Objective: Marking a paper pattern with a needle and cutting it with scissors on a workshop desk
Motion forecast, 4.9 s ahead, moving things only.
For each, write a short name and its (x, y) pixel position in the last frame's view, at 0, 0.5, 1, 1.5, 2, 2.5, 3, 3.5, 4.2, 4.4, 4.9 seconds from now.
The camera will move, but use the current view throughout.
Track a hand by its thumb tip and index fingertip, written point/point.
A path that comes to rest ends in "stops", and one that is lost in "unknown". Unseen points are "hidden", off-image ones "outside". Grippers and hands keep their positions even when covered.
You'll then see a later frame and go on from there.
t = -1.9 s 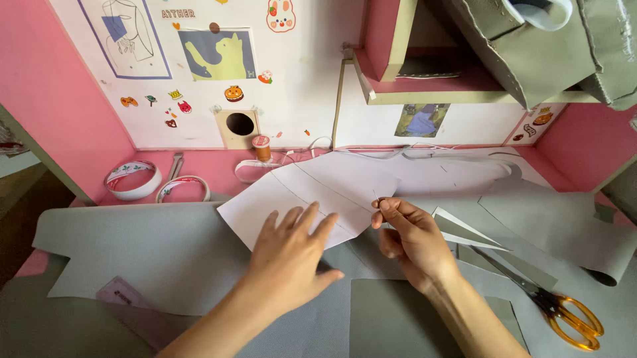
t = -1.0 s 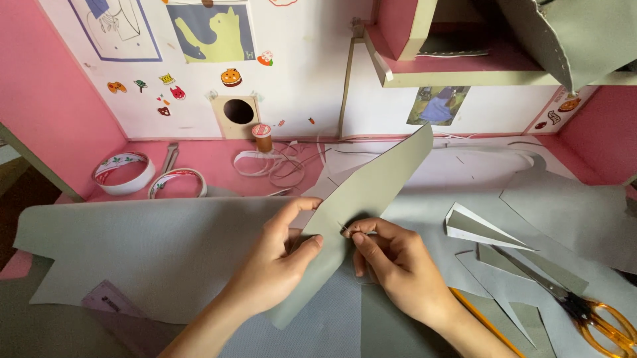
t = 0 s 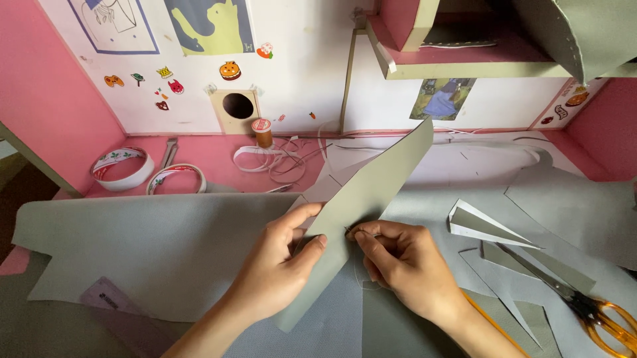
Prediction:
white paper pattern backed with gray fabric: (348, 214) (348, 217) (325, 205) (329, 181) (335, 188) (333, 189) (338, 221) (342, 230) stops
threaded sewing needle: (349, 231) (352, 233) hidden hidden hidden hidden hidden (367, 274) stops
left hand: (326, 239)/(339, 221) (327, 242)/(344, 219) (333, 262)/(360, 235) (354, 274)/(365, 248) (343, 276)/(365, 247) (351, 268)/(362, 242) (350, 294)/(366, 277) (349, 315)/(361, 289) (341, 316)/(357, 301) stops
right hand: (358, 235)/(349, 250) (358, 236)/(352, 255) (359, 237)/(362, 261) (360, 247)/(377, 269) (360, 252)/(377, 264) (363, 246)/(373, 263) (453, 229)/(436, 234) (373, 269)/(368, 279) stops

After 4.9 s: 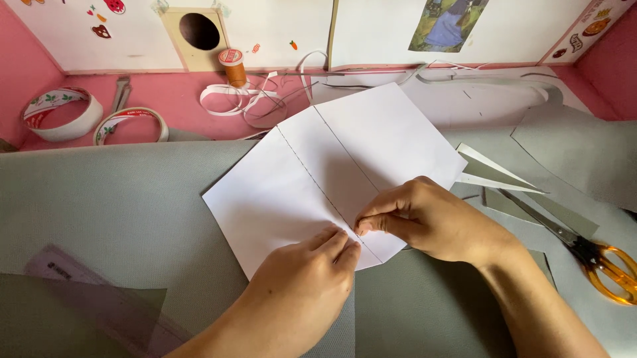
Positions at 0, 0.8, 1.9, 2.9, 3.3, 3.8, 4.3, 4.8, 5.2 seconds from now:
white paper pattern backed with gray fabric: (328, 184) (338, 173) (340, 155) (346, 155) (345, 156) (348, 162) (317, 149) (355, 133) (363, 124)
threaded sewing needle: (358, 234) hidden (361, 166) (364, 168) (364, 169) (364, 172) hidden hidden hidden
left hand: (331, 277)/(348, 257) (332, 234)/(327, 236) (319, 181)/(335, 181) (322, 182)/(342, 175) (321, 183)/(341, 172) (321, 188)/(333, 178) (320, 211)/(347, 172) (335, 228)/(368, 207) (367, 229)/(387, 222)
right hand: (365, 224)/(358, 235) (371, 213)/(367, 228) (380, 175)/(366, 168) (383, 177)/(370, 169) (382, 177)/(370, 171) (382, 178)/(369, 173) (361, 186)/(349, 182) (362, 204)/(358, 209) (361, 205)/(361, 220)

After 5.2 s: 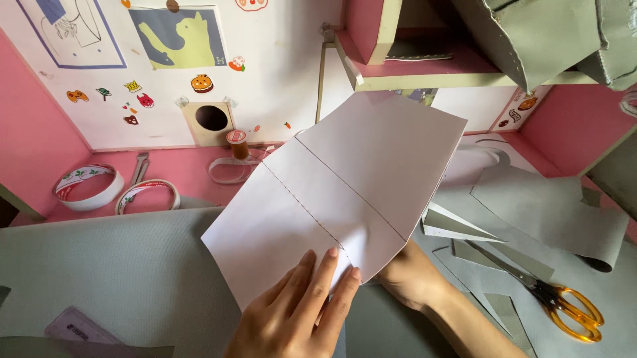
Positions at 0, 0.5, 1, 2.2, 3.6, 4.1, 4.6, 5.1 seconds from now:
white paper pattern backed with gray fabric: (333, 199) (329, 214) (334, 226) (336, 226) (312, 205) (318, 216) (323, 225) (329, 246)
threaded sewing needle: hidden (331, 247) (328, 249) (330, 248) (320, 241) (326, 255) (327, 261) (348, 237)
left hand: (340, 279)/(354, 273) (309, 251)/(321, 253) (305, 245)/(288, 272) (309, 249)/(318, 266) (302, 271)/(327, 285) (311, 270)/(307, 288) (316, 285)/(302, 291) (317, 309)/(315, 313)
right hand: (339, 259)/(339, 271) (336, 255)/(321, 261) (339, 256)/(324, 266) (338, 254)/(326, 267) (329, 264)/(329, 277) (332, 262)/(338, 256) (331, 241)/(332, 250) (353, 232)/(349, 243)

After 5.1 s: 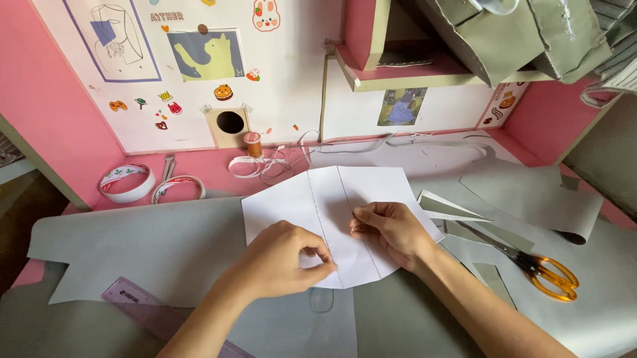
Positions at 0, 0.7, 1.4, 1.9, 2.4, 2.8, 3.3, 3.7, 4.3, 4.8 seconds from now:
threaded sewing needle: (352, 216) (346, 224) (350, 222) (340, 224) (338, 226) (339, 229) (338, 232) stops
left hand: (329, 267)/(327, 271) (343, 266)/(336, 263) (268, 186)/(271, 186) (335, 230)/(339, 229) (336, 229)/(339, 229) (333, 228)/(338, 231) (331, 234)/(337, 236) (330, 237)/(339, 241) stops
right hand: (356, 211)/(354, 221) (346, 219)/(347, 229) (347, 224)/(346, 225) (351, 229)/(341, 227) (345, 233)/(339, 246) (347, 235)/(335, 243) (345, 238)/(336, 247) stops

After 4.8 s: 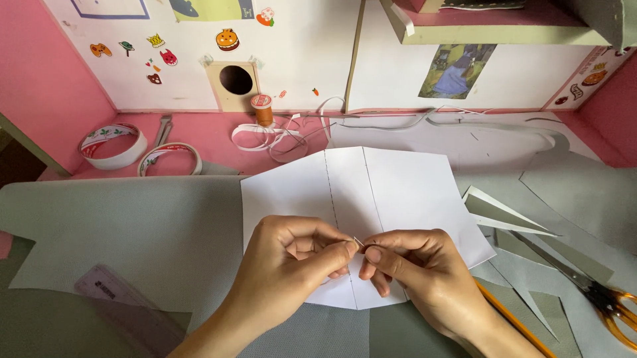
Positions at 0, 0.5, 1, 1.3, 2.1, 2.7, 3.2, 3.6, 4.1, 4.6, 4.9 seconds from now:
threaded sewing needle: (359, 243) (358, 243) (357, 243) (359, 244) (358, 246) (351, 246) (375, 229) (407, 203) (389, 218) (360, 246) (355, 268)
left hand: (351, 246)/(359, 255) (352, 245)/(359, 257) (350, 246)/(359, 254) (351, 245)/(361, 249) (349, 248)/(359, 245) (328, 241)/(335, 244) (340, 266)/(342, 268) (349, 278)/(346, 296) (347, 310)/(359, 287) (345, 322)/(343, 293) (340, 293)/(333, 298)
right hand: (369, 253)/(356, 261) (369, 254)/(355, 260) (367, 255)/(356, 263) (368, 254)/(357, 264) (367, 253)/(354, 260) (368, 261)/(353, 255) (388, 227)/(383, 230) (404, 212)/(405, 225) (386, 224)/(385, 230) (365, 253)/(350, 256) (362, 267)/(354, 273)

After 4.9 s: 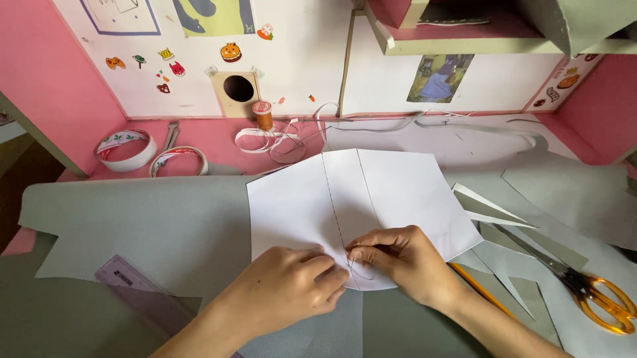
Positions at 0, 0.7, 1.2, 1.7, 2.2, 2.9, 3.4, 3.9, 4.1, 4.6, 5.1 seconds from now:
white paper pattern backed with gray fabric: (355, 216) (353, 219) (354, 219) (354, 218) (352, 218) (351, 218) (356, 215) (357, 188) (368, 189) (379, 201) (372, 221)
threaded sewing needle: (348, 256) (348, 259) (348, 259) (348, 259) (348, 260) (348, 260) (353, 257) (345, 231) (370, 237) (365, 245) (354, 246)
left hand: (335, 276)/(329, 281) (327, 272)/(329, 279) (328, 273)/(333, 275) (326, 274)/(332, 278) (312, 271)/(326, 279) (313, 266)/(328, 274) (320, 262)/(338, 265) (334, 219)/(324, 229) (352, 225)/(343, 232) (356, 230)/(323, 251) (348, 242)/(299, 247)
right hand: (354, 254)/(348, 260) (356, 250)/(347, 258) (355, 251)/(348, 257) (356, 252)/(348, 257) (356, 249)/(348, 257) (355, 252)/(350, 262) (357, 248)/(358, 255) (435, 203)/(431, 195) (376, 228)/(374, 228) (393, 255)/(396, 265) (372, 248)/(359, 241)

